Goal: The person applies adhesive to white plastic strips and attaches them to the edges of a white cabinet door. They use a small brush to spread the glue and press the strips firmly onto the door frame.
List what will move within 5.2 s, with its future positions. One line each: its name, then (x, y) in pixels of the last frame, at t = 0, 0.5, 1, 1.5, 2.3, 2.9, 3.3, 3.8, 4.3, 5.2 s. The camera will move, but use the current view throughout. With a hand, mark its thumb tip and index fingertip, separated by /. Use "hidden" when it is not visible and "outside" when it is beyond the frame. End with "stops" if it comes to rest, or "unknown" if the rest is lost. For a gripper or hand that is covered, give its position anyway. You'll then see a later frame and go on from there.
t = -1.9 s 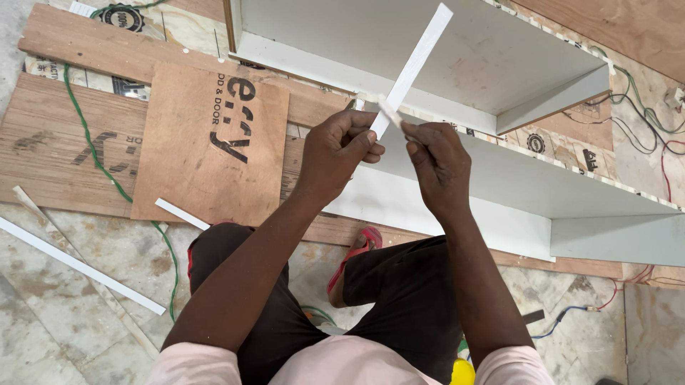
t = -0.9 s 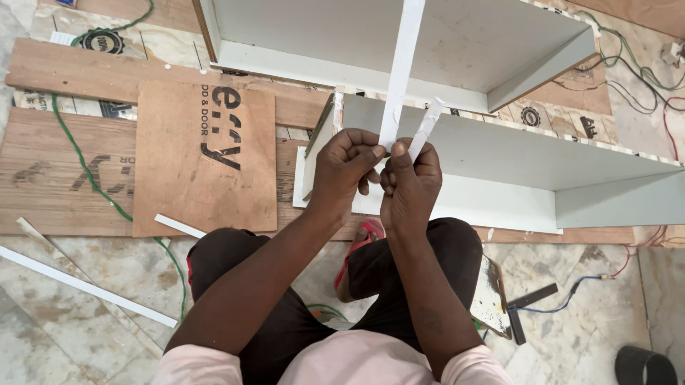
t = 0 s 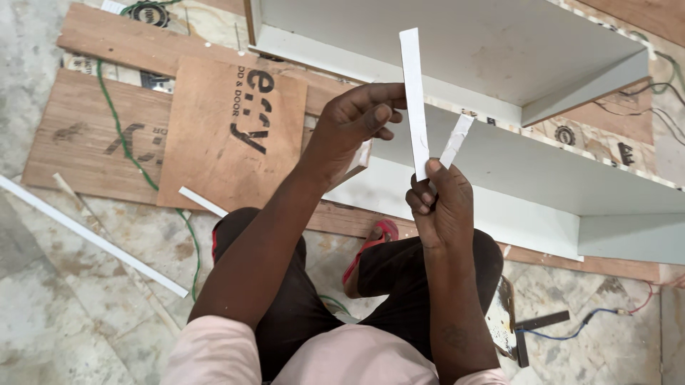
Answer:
long white edge strip: (415, 105) (392, 116) (386, 120) (396, 127) (395, 131) (406, 149) (403, 145) (404, 148) (400, 143) (395, 142)
short white glue spreader strip: (455, 142) (435, 150) (436, 172) (423, 171) (457, 183) (428, 183) (415, 215) (415, 212) (425, 226) (412, 217)
left hand: (387, 112)/(404, 94) (379, 107)/(397, 96) (374, 103)/(392, 100) (380, 110)/(400, 106) (381, 117)/(401, 113) (398, 134)/(415, 135) (394, 130)/(413, 132) (395, 133)/(415, 135) (390, 128)/(410, 128) (388, 126)/(406, 125)
right hand: (434, 162)/(430, 167) (418, 170)/(413, 174) (449, 178)/(425, 167) (435, 191)/(419, 171) (469, 192)/(462, 182) (446, 197)/(443, 186) (433, 221)/(430, 211) (433, 219)/(427, 205) (440, 235)/(442, 221) (424, 231)/(427, 215)

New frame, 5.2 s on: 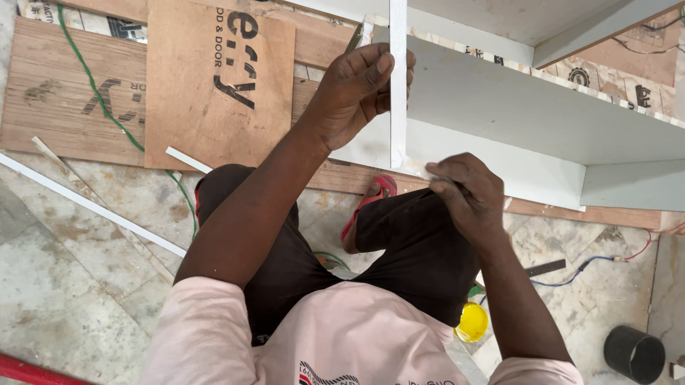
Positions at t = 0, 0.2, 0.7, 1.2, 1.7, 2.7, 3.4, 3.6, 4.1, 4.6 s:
long white edge strip: (398, 81) (399, 82) (400, 84) (396, 85) (396, 84) (398, 92) (397, 95) (401, 100) (399, 98) (403, 104)
short white glue spreader strip: (416, 169) (433, 175) (410, 180) (422, 186) (408, 195) (388, 192) (399, 201) (419, 157) (408, 159) (416, 147)
left hand: (390, 61)/(411, 61) (390, 65)/(410, 63) (392, 67)/(410, 67) (386, 63)/(405, 63) (385, 64)/(404, 62) (390, 75)/(408, 80) (390, 75)/(411, 82) (393, 80)/(414, 88) (389, 80)/(411, 91) (390, 89)/(410, 94)
right hand: (428, 183)/(433, 167) (447, 188)/(448, 171) (428, 193)/(425, 176) (430, 200)/(435, 180) (423, 207)/(423, 190) (416, 202)/(412, 188) (420, 209)/(417, 190) (435, 173)/(435, 155) (417, 174)/(418, 155) (426, 165)/(413, 152)

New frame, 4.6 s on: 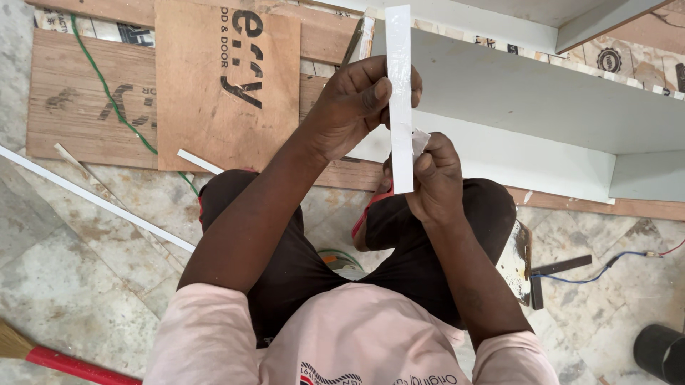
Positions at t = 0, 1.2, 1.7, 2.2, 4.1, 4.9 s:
long white edge strip: (400, 99) (400, 106) (400, 112) (405, 148) (375, 163) (367, 140)
short white glue spreader strip: (420, 143) (418, 143) (464, 148) (476, 116) (452, 273) hidden
left hand: (385, 84)/(409, 88) (391, 90)/(416, 89) (389, 99)/(413, 100) (400, 135)/(417, 132) (377, 143)/(377, 130) (379, 144)/(359, 139)
right hand: (430, 162)/(417, 149) (431, 155)/(437, 139) (477, 167)/(477, 153) (482, 140)/(499, 133) (470, 281)/(478, 278) (474, 185)/(481, 181)

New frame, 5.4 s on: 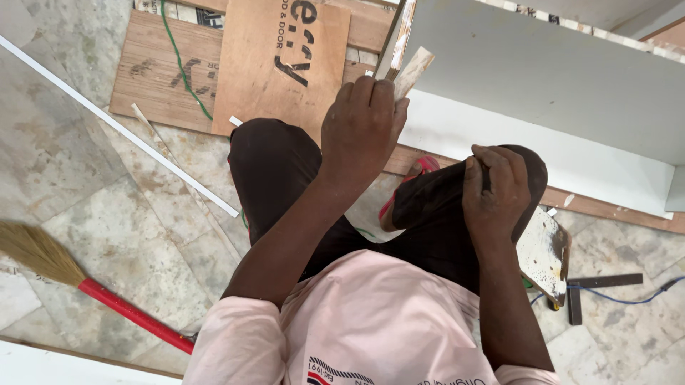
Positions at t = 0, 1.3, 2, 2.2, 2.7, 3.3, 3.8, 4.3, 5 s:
long white edge strip: (393, 96) (411, 100) (387, 97) (383, 82) (373, 50) (367, 53) stops
left hand: (404, 103)/(385, 97) (414, 72)/(406, 82) (381, 78)/(403, 80) (398, 73)/(383, 74) (381, 46)/(363, 44) (373, 58)/(357, 58) stops
right hand: (472, 157)/(478, 150) (441, 175)/(444, 169) (446, 175)/(452, 171) (435, 163)/(441, 155) (408, 38)/(408, 25) (395, 26)/(393, 17) (394, 32)/(391, 24) (391, 42)/(382, 30) (388, 43)/(379, 32)

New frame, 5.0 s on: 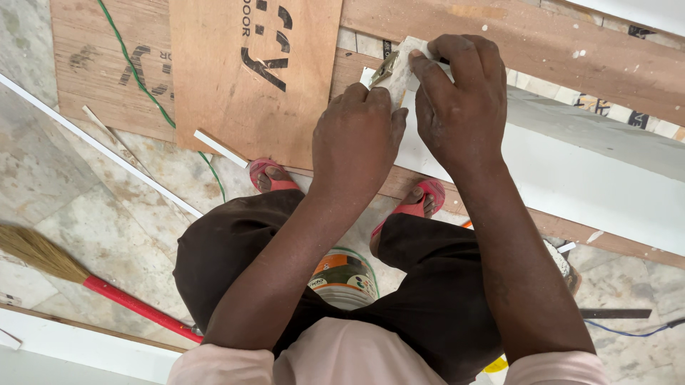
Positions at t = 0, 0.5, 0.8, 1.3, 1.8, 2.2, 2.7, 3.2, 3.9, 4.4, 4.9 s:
long white edge strip: (393, 96) (397, 99) (391, 115) (392, 103) (393, 103) (395, 104) (397, 113) (397, 110) stops
left hand: (402, 116)/(380, 113) (409, 114)/(383, 111) (396, 98)/(382, 86) (412, 92)/(406, 52) (413, 89)/(404, 56) (416, 92)/(407, 56) (410, 82)/(399, 46) (414, 76)/(398, 61) (416, 70)/(408, 47) stops
right hand: (431, 78)/(418, 65) (436, 67)/(425, 66) (444, 72)/(446, 51) (432, 71)/(435, 61) (430, 75)/(422, 60) (438, 82)/(425, 59) (455, 71)/(444, 43) (451, 73)/(430, 53) (450, 77)/(422, 48) (462, 76)/(438, 33) (460, 76)/(442, 2)

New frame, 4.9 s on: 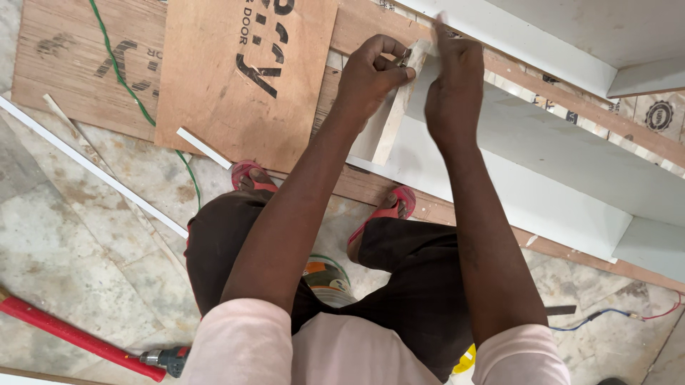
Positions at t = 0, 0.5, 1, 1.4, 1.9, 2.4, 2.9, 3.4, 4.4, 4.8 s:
long white edge strip: (398, 105) (399, 92) (399, 99) (395, 102) (399, 103) (399, 105) (401, 100) (408, 87) (422, 81) (412, 68)
left hand: (413, 73)/(404, 57) (409, 76)/(407, 44) (408, 84)/(416, 45) (407, 78)/(402, 57) (395, 113)/(391, 92) (394, 111)/(391, 94) (395, 111)/(396, 87) (399, 114)/(408, 76) (410, 111)/(422, 73) (399, 103)/(408, 66)
right hand: (448, 81)/(440, 23) (429, 88)/(435, 53) (428, 86)/(430, 51) (423, 102)/(415, 82) (407, 147)/(401, 124) (404, 148)/(398, 128) (399, 151)/(400, 127) (419, 111)/(423, 82) (428, 127)/(421, 109) (404, 136)/(399, 117)

